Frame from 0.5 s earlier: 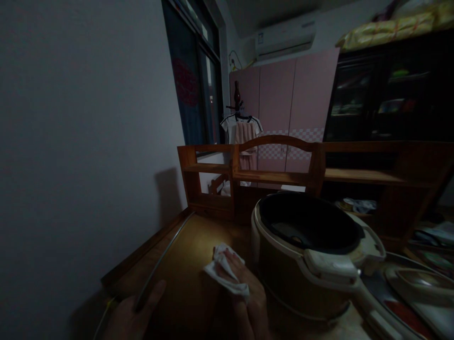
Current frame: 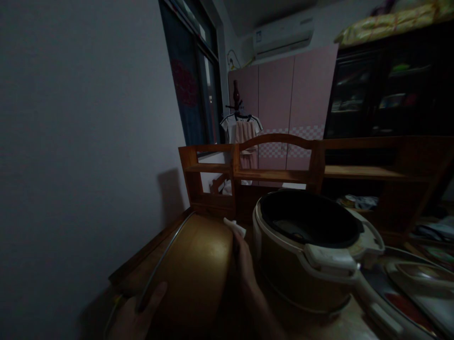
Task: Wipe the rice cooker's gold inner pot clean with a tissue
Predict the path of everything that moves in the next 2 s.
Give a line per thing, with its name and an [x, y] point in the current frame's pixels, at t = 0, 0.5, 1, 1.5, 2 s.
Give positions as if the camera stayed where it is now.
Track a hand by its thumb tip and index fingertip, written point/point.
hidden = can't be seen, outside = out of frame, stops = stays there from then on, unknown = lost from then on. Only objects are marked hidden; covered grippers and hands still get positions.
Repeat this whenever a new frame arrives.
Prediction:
gold inner pot: hidden [192, 275] [185, 274] [182, 271] [188, 270]
white tissue: [236, 228] [224, 223] [212, 239] [211, 270] [218, 282]
right hand: [238, 232]/[228, 227] [229, 228]/[220, 220] [220, 251]/[204, 241] [232, 275]/[206, 271] [239, 293]/[216, 273]

